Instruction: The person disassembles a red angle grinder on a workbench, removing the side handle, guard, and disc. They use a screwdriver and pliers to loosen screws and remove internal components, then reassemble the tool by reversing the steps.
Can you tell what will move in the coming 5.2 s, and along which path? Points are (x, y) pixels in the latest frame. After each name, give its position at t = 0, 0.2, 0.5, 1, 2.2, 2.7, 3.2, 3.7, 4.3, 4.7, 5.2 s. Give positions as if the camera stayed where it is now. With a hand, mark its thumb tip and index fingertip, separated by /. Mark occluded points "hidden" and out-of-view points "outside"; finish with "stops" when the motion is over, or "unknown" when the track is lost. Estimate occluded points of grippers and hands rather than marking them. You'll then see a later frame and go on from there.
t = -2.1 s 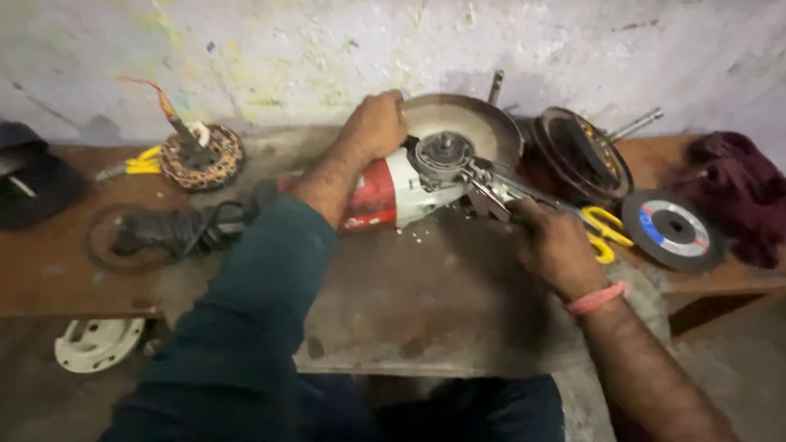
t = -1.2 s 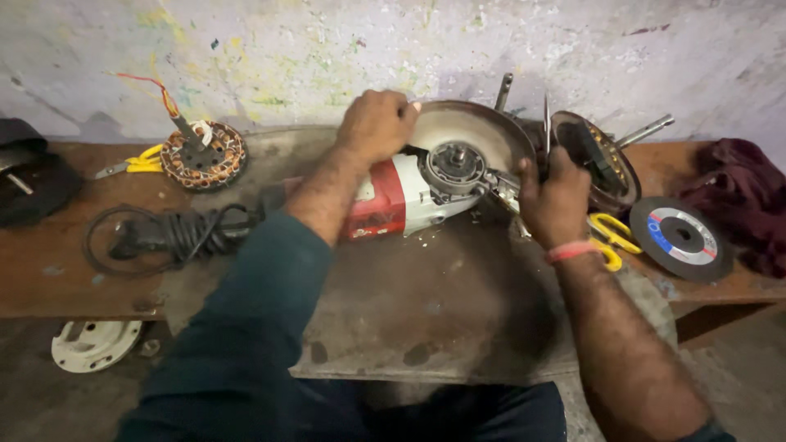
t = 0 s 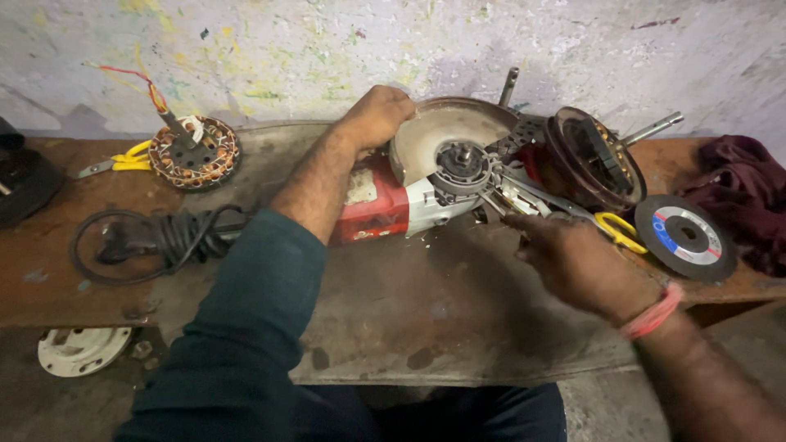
green-handled screwdriver: (518, 226) (526, 221) (519, 229) (524, 228) (511, 230) (517, 229) (501, 236) (499, 237) (520, 221) (511, 207) (505, 211)
left hand: (414, 108)/(416, 120) (425, 110)/(422, 116) (427, 100)/(421, 116) (404, 110)/(400, 127) (419, 95)/(415, 110) (413, 108)/(405, 123) (417, 114)/(410, 119) (417, 107)/(415, 124) (417, 108)/(412, 123) (417, 108)/(413, 123) (414, 115)/(416, 115)
right hand: (526, 253)/(506, 216) (528, 244)/(508, 213) (522, 251)/(511, 217) (528, 252)/(512, 218) (514, 252)/(503, 216) (519, 253)/(500, 216) (505, 263)/(495, 222) (508, 283)/(496, 232) (516, 239)/(512, 209) (506, 214)/(501, 198) (499, 222)/(496, 191)

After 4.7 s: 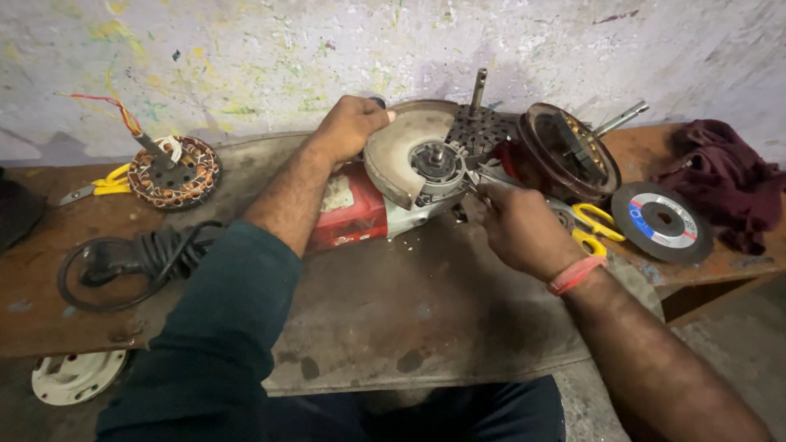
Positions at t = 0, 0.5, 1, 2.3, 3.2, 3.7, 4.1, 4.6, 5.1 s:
red angle grinder with guard and cord: (350, 210) (347, 210) (350, 210) (334, 204) (310, 217) (310, 217) (303, 220) (351, 196) (355, 208)
green-handled screwdriver: (490, 204) (484, 209) (505, 226) (501, 246) (502, 246) (546, 225) (515, 175) (527, 178) (530, 187)
black grinder side handle: hidden hidden hidden (365, 126) (365, 126) (365, 126) (365, 126) (377, 108) (376, 105)
left hand: (392, 114)/(390, 130) (390, 121)/(393, 122) (390, 116)/(391, 126) (315, 57)/(327, 84) (339, 68)/(333, 87) (261, 288)/(235, 188) (315, 132)/(303, 135) (395, 105)/(398, 110) (400, 93)/(385, 97)
right hand: (483, 211)/(477, 196) (478, 219)/(473, 190) (493, 237)/(497, 216) (428, 99)/(449, 108) (499, 261)/(517, 241) (540, 247)/(552, 219) (497, 166)/(495, 170) (503, 192)/(504, 181) (504, 206)/(507, 178)

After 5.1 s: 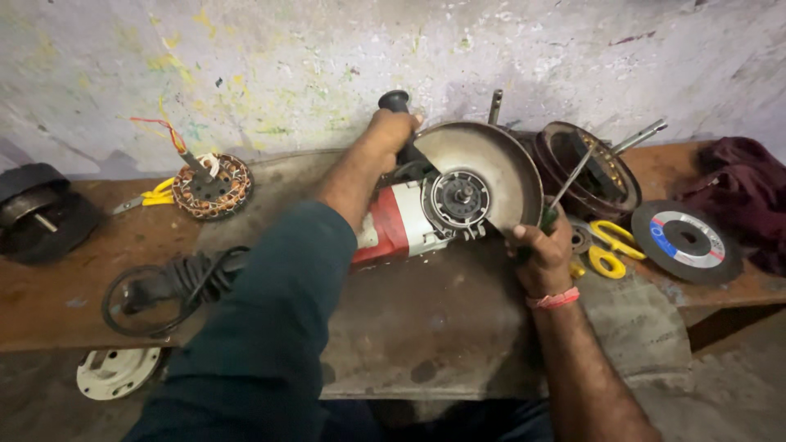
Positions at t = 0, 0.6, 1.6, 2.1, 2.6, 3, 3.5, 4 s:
left hand: (423, 114)/(409, 117) (423, 124)/(411, 132) (415, 130)/(405, 134) (412, 118)/(411, 128) (415, 128)/(407, 129) (411, 128)/(410, 128) (415, 124)/(401, 129) (413, 121)/(412, 127)

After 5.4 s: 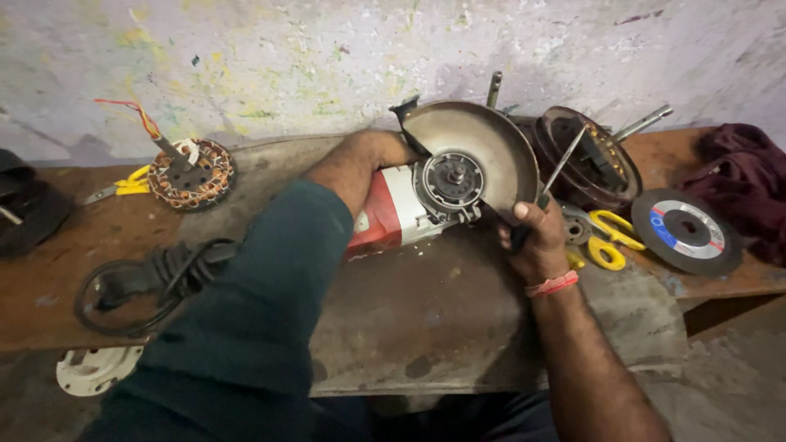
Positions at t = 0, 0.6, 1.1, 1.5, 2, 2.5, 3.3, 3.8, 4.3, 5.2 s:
red angle grinder with guard and cord: (372, 217) (361, 211) (332, 220) (332, 218) (332, 211) (331, 213) (320, 224) (339, 212) stops
green-handled screwdriver: (544, 194) (544, 193) (537, 194) (530, 189) (528, 193) (544, 191) (351, 197) (391, 168) (397, 169) (400, 170)
black grinder side handle: (407, 126) (374, 80) (277, 164) (280, 180) stops
left hand: (425, 160)/(421, 162) (393, 103)/(371, 104) (269, 171)/(262, 168) (323, 189)/(304, 160) (296, 270)/(275, 174) (208, 269)/(204, 220) (192, 286)/(135, 236) (163, 275)/(98, 193) (60, 219)/(51, 183) (125, 228)/(106, 213)
right hand: (524, 205)/(514, 193) (519, 211)/(508, 190) (521, 204)/(507, 195) (523, 192)/(510, 188) (518, 194)/(509, 192) (517, 193)/(519, 191) (352, 208)/(347, 178) (384, 189)/(382, 165) (385, 188)/(387, 173) (388, 189)/(387, 174)

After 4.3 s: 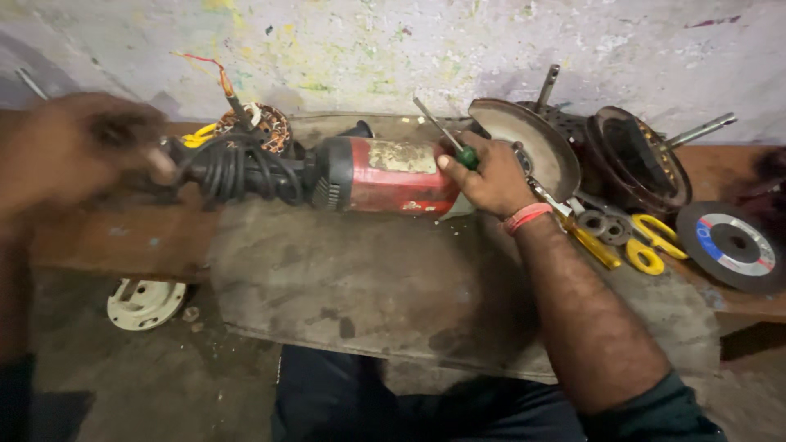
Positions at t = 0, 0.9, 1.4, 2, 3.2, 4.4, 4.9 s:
red angle grinder with guard and cord: (397, 174) (397, 175) (396, 175) (404, 174) (403, 182) (400, 179) (387, 190)
green-handled screwdriver: (456, 145) (459, 145) (460, 147) (465, 145) (468, 153) (464, 151) (443, 157)
left hand: (155, 151)/(150, 119) (210, 165)/(195, 149) (170, 207)/(168, 182) (339, 231)/(305, 180) (233, 285)/(232, 273) unknown

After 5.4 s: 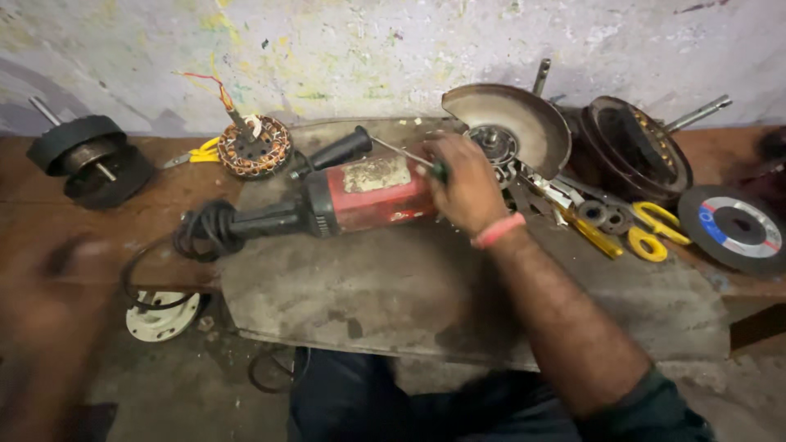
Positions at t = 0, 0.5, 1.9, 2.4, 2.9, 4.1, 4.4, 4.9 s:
red angle grinder with guard and cord: (376, 193) (374, 197) (432, 172) (474, 168) (470, 170) (475, 172) (479, 165) (473, 166)
green-handled screwdriver: (429, 166) (578, 141) (683, 43) (705, 49) (547, 148) (735, 103) (726, 91) (659, 55)
left hand: (134, 267)/(110, 254) (306, 248)/(273, 203) (375, 233)/(341, 187) (408, 224)/(380, 188) (423, 222)/(402, 134) (450, 197)/(422, 141) (450, 191)/(424, 135) (447, 183)/(423, 136)
right hand: (422, 169)/(430, 147) (553, 138)/(554, 129) (637, 56)/(642, 59) (668, 62)/(678, 65) (543, 157)/(559, 122) (688, 102)/(701, 96) (719, 73)/(677, 81) (635, 58)/(644, 73)

